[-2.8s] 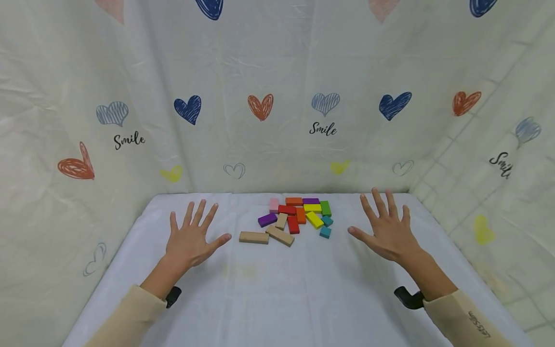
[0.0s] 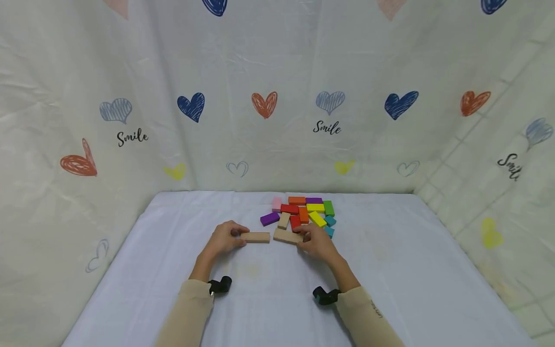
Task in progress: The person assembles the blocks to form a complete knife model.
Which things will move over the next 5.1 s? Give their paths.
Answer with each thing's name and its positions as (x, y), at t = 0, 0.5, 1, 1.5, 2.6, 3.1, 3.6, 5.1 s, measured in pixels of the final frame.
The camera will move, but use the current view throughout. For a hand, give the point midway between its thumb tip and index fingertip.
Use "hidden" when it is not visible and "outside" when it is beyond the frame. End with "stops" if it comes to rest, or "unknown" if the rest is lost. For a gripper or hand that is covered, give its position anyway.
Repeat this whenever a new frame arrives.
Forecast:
right hand: (303, 240) (303, 242) (304, 243) (300, 242) (299, 241) (299, 241) (298, 241) (325, 221)

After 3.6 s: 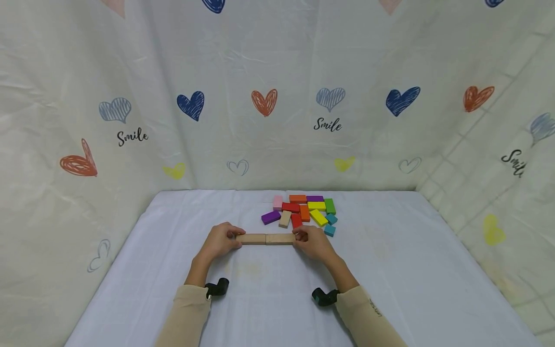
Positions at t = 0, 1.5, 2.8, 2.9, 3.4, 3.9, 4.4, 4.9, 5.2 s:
yellow block: (319, 218) (318, 218) (316, 239) (315, 242) (312, 241) (307, 239) stops
right hand: (299, 240) (326, 219) (325, 241) (324, 243) (321, 242) (316, 240) (314, 239) stops

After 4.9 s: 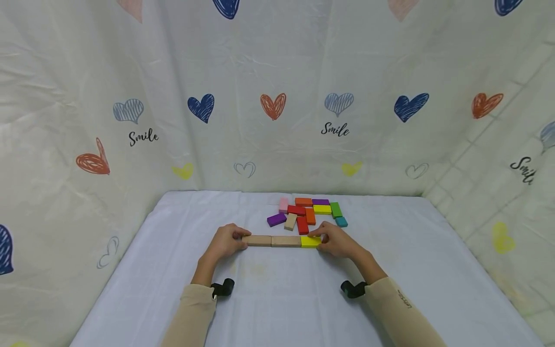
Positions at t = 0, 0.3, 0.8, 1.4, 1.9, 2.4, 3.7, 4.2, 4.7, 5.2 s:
green block: (336, 210) (336, 210) (336, 210) (336, 210) (343, 206) (344, 223) (335, 246) (333, 244) stops
right hand: (320, 243) (321, 239) (344, 211) (343, 209) (353, 207) (354, 225) (344, 247) (342, 245) stops

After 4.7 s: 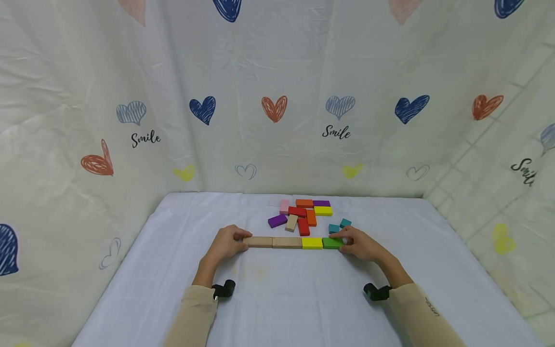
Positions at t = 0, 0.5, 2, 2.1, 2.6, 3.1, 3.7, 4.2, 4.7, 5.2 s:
yellow block: (323, 210) (323, 210) (323, 210) (323, 210) (324, 212) (327, 212) (344, 219) (355, 237) (355, 244) (354, 244)
right hand: (342, 245) (341, 244) (339, 212) (337, 211) (333, 213) (337, 212) (354, 219) (365, 237) (365, 244) (363, 244)

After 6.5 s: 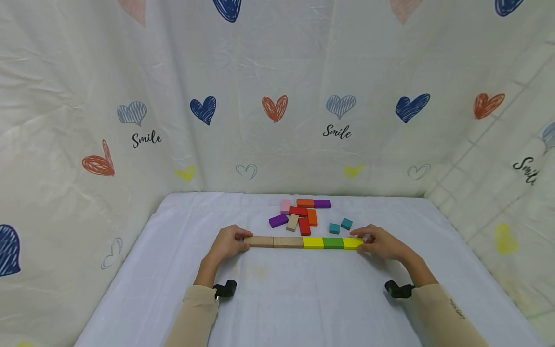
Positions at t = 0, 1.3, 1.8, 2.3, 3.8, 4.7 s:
orange block: (312, 217) (312, 217) (318, 219) (318, 219) (317, 244) (301, 252)
right hand: (362, 241) (318, 215) (323, 220) (327, 219) (328, 244) (311, 253)

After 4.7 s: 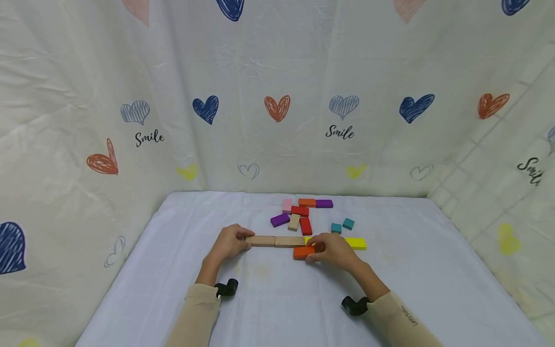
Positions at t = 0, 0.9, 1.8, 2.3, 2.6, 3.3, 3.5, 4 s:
right hand: (313, 254) (314, 255) (308, 253) (308, 253) (309, 248) (312, 224) (313, 224) (321, 222)

